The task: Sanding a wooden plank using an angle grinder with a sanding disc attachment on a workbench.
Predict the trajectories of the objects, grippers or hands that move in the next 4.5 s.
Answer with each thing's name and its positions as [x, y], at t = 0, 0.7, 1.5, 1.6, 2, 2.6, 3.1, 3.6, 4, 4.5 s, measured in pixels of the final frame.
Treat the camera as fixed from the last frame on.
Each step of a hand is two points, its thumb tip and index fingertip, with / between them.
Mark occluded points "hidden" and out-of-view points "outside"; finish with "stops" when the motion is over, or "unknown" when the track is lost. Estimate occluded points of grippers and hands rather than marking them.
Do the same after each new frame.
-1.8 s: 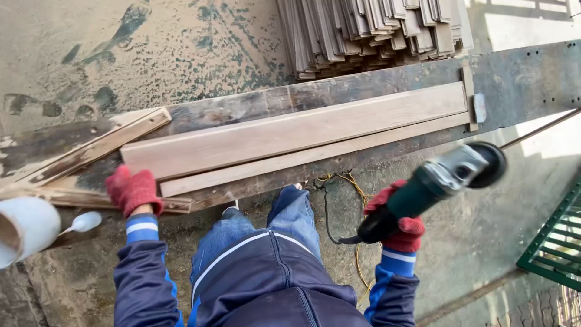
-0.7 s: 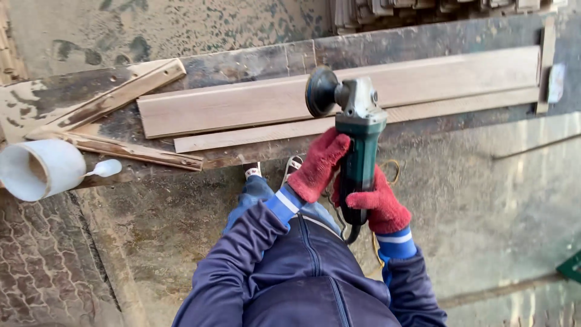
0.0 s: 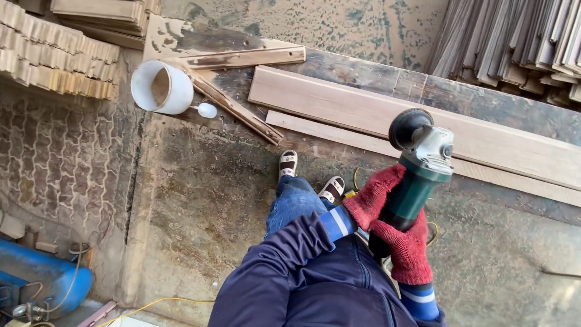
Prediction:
green and silver angle grinder: [418, 180] [368, 159] [404, 178] [395, 172] [363, 155] [326, 133] [354, 143] [357, 139] [297, 132] [322, 136]
left hand: [398, 172]/[408, 174] [377, 199]/[381, 181] [387, 219]/[400, 195] [385, 214]/[402, 191] [355, 186]/[372, 175] [335, 160]/[333, 154] [369, 167]/[365, 158] [369, 160]/[364, 156] [320, 148]/[317, 146] [337, 158]/[335, 152]
right hand: [375, 225]/[395, 198] [379, 190]/[418, 176] [398, 177]/[428, 169] [393, 179]/[424, 165] [333, 210]/[338, 195] [302, 169]/[331, 147] [325, 172]/[343, 161] [332, 176]/[348, 166] [274, 164]/[293, 147] [295, 169]/[311, 155]

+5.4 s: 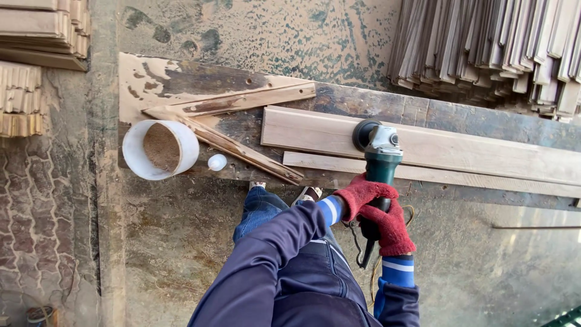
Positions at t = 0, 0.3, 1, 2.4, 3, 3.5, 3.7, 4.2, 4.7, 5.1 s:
green and silver angle grinder: [380, 168] [336, 158] [306, 159] [292, 168] [379, 181] [332, 172] [378, 176] [308, 173] [343, 168] [372, 171]
left hand: [391, 193]/[383, 181] [353, 177]/[346, 169] [327, 178]/[323, 166] [315, 184]/[311, 174] [384, 207]/[381, 192] [353, 184]/[343, 172] [391, 189]/[382, 176] [331, 180]/[321, 171] [357, 181]/[350, 170] [386, 184]/[379, 173]
right hand: [362, 210]/[374, 202] [323, 202]/[334, 186] [293, 209]/[305, 191] [285, 218]/[297, 198] [352, 221]/[364, 215] [316, 219]/[332, 201] [353, 219]/[369, 209] [298, 222]/[314, 197] [324, 216]/[341, 200] [348, 217]/[364, 203]

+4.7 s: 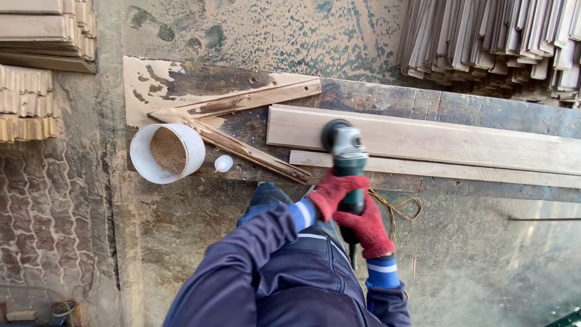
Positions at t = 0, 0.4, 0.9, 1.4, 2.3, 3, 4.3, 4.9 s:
green and silver angle grinder: [350, 168] [380, 170] [311, 169] [384, 161] [388, 171] [320, 169] [339, 186] [360, 188]
left hand: [365, 181]/[358, 169] [395, 183]/[387, 171] [335, 179]/[324, 169] [405, 171]/[394, 160] [408, 186]/[397, 171] [339, 178]/[331, 168] [362, 199]/[351, 183] [375, 198]/[365, 184]
right hand: [333, 218]/[349, 200] [357, 218]/[373, 203] [302, 222]/[318, 193] [368, 210]/[382, 196] [364, 214]/[379, 206] [307, 219]/[320, 199] [326, 237]/[341, 217] [344, 236]/[357, 221]

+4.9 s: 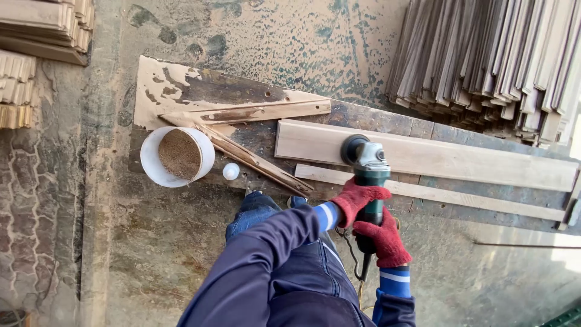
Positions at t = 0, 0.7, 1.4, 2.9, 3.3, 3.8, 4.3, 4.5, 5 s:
green and silver angle grinder: [370, 182] [377, 163] [412, 173] [354, 163] [405, 176] [393, 180] [344, 177] [385, 176] [337, 175]
left hand: [385, 192]/[374, 180] [393, 170]/[382, 164] [431, 187]/[421, 176] [375, 172]/[365, 164] [424, 191]/[410, 177] [408, 194]/[401, 186] [366, 187]/[355, 180] [403, 189]/[391, 178] [360, 185]/[348, 177]
right hand: [354, 228]/[366, 214] [368, 212]/[378, 197] [401, 219]/[405, 203] [347, 216]/[358, 195] [386, 218]/[397, 209] [378, 223]/[382, 209] [340, 226]/[350, 201] [367, 224]/[380, 206] [335, 225]/[343, 200]

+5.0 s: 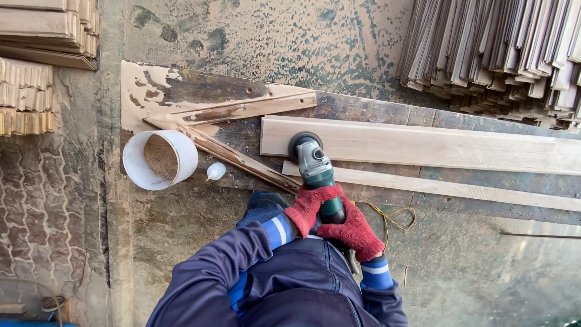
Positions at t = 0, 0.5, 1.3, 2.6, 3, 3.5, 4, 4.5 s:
green and silver angle grinder: [320, 180] [409, 172] [318, 165] [318, 163] [396, 176] [323, 171] [369, 166] [391, 175]
left hand: [342, 190]/[333, 181] [434, 187]/[417, 173] [342, 172]/[327, 162] [343, 169]/[331, 162] [409, 187]/[398, 172] [344, 179]/[333, 172] [393, 178]/[377, 167] [417, 188]/[399, 178]
right hand: [314, 232]/[326, 205] [376, 214]/[391, 205] [311, 215]/[325, 190] [315, 217]/[329, 190] [372, 220]/[386, 209] [319, 221]/[329, 195] [358, 216]/[367, 192] [376, 223]/[385, 204]

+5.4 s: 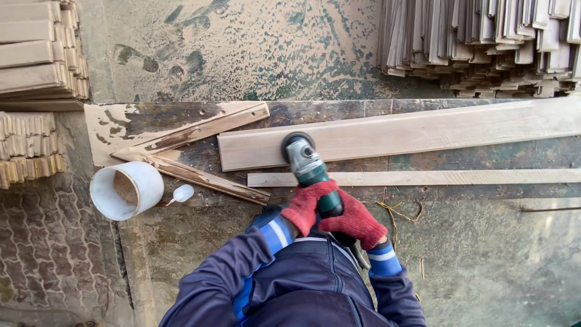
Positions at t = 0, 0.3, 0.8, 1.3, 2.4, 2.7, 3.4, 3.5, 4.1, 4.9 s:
green and silver angle grinder: [314, 178] [362, 175] [269, 186] [392, 184] [470, 275] [474, 251] [312, 196] [304, 193] [356, 196] [360, 192]
wide light wooden plank: [399, 132] [399, 132] [399, 132] [399, 132] [382, 145] [394, 160] stops
left hand: [337, 183]/[330, 177] [378, 186]/[367, 173] [289, 187]/[284, 180] [412, 219]/[405, 185] [430, 155]/[439, 135] [460, 167]/[456, 138] [332, 198]/[333, 194] [321, 196]/[319, 185] [374, 211]/[372, 199] [381, 204]/[374, 195]
right hand: [315, 229]/[323, 199] [344, 225]/[357, 209] [277, 237]/[288, 207] [355, 216]/[361, 205] [441, 289]/[446, 266] [441, 279]/[443, 250] [298, 238]/[305, 215] [290, 236]/[300, 213] [334, 237]/[340, 221] [344, 234]/[348, 213]

